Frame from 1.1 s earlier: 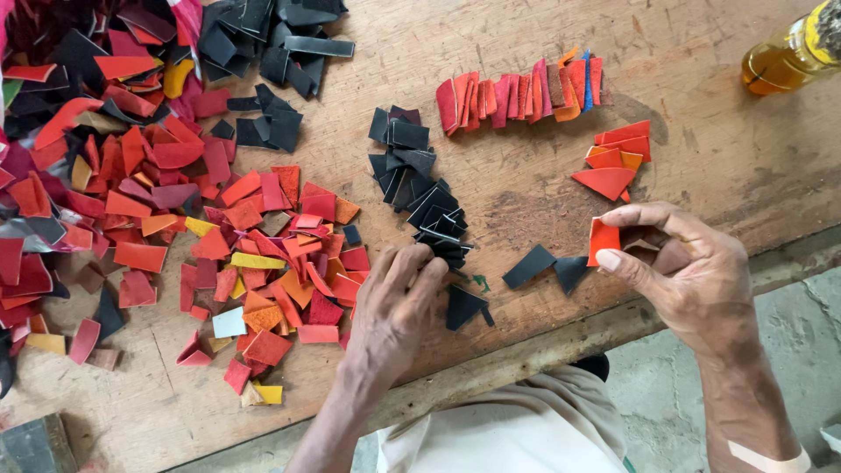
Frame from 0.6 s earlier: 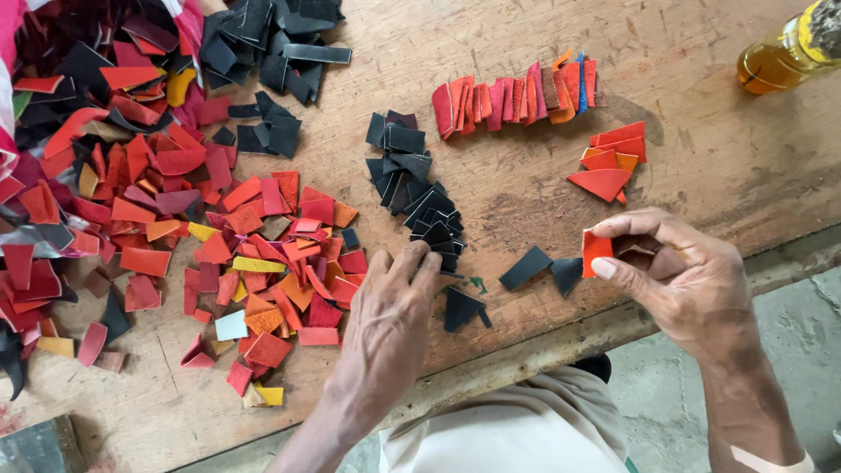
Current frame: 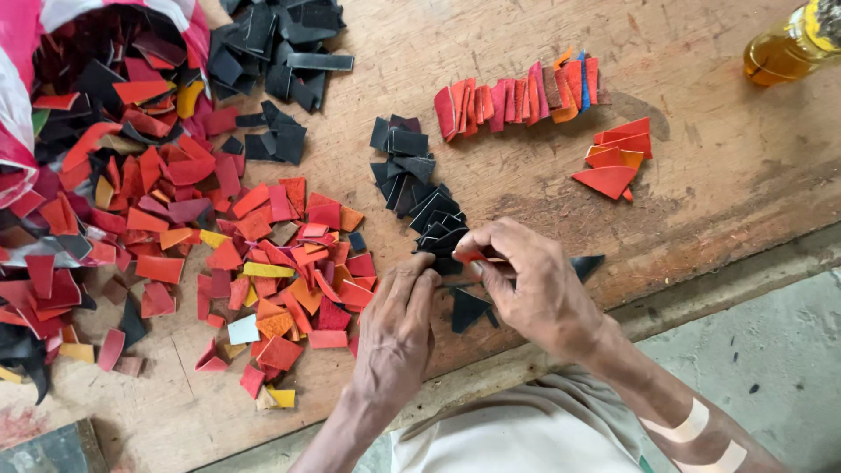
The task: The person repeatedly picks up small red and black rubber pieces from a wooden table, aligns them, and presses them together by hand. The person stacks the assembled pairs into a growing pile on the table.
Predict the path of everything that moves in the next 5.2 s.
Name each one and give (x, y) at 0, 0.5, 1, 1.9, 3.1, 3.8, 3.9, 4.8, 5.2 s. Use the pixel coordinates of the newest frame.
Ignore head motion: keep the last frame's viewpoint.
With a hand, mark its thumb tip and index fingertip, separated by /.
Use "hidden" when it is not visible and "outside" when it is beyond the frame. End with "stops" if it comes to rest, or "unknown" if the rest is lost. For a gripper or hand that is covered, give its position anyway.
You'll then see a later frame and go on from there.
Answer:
red-orange rectangular rubber piece: (469, 256) (473, 250) (468, 246) (513, 275) (594, 283) (573, 296) (570, 296) (559, 294) (556, 274)
black rectangular rubber piece: hidden (440, 264) (455, 268) (481, 274) hidden (498, 246) (498, 246) (498, 246) (510, 273)
left hand: (414, 320)/(430, 272) (440, 326)/(431, 298) (418, 307)/(444, 270) (485, 286)/(482, 252) (550, 382)/(583, 345) (479, 257)/(483, 229) (448, 260)/(447, 237) (496, 291)/(499, 259) (483, 288)/(500, 218)
right hand: (468, 267)/(461, 252) (476, 263)/(467, 246) (472, 260)/(459, 239) (519, 300)/(510, 255) (599, 306)/(601, 260) (580, 322)/(579, 275) (576, 322)/(574, 277) (564, 323)/(562, 275) (561, 299)/(561, 256)

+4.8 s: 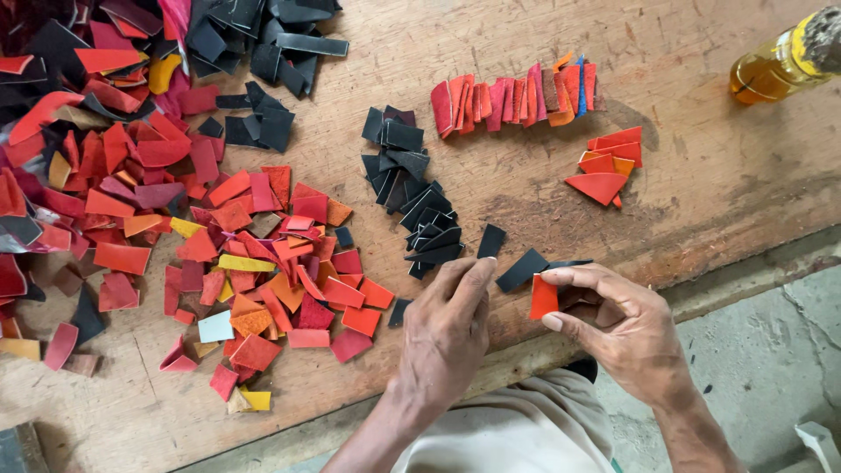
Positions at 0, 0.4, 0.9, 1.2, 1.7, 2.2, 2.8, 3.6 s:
red-orange rectangular rubber piece: (544, 297) (542, 278) (606, 247) (569, 289) (549, 292) (540, 304) (543, 301) (546, 295)
black rectangular rubber piece: (490, 243) (500, 273) (512, 310) (528, 334) (514, 309) (514, 302) (518, 301) (521, 298)
left hand: (483, 293)/(488, 261) (469, 289)/(489, 219) (511, 307)/(505, 298) (527, 337)/(524, 301) (518, 308)/(517, 278) (518, 297)/(514, 269) (520, 292)/(521, 269) (516, 277)/(521, 271)
right hand: (548, 326)/(547, 279) (547, 302)/(548, 259) (605, 270)/(618, 224) (576, 312)/(576, 271) (560, 310)/(554, 273) (543, 295)/(544, 276) (541, 284)/(547, 271) (544, 275)/(548, 263)

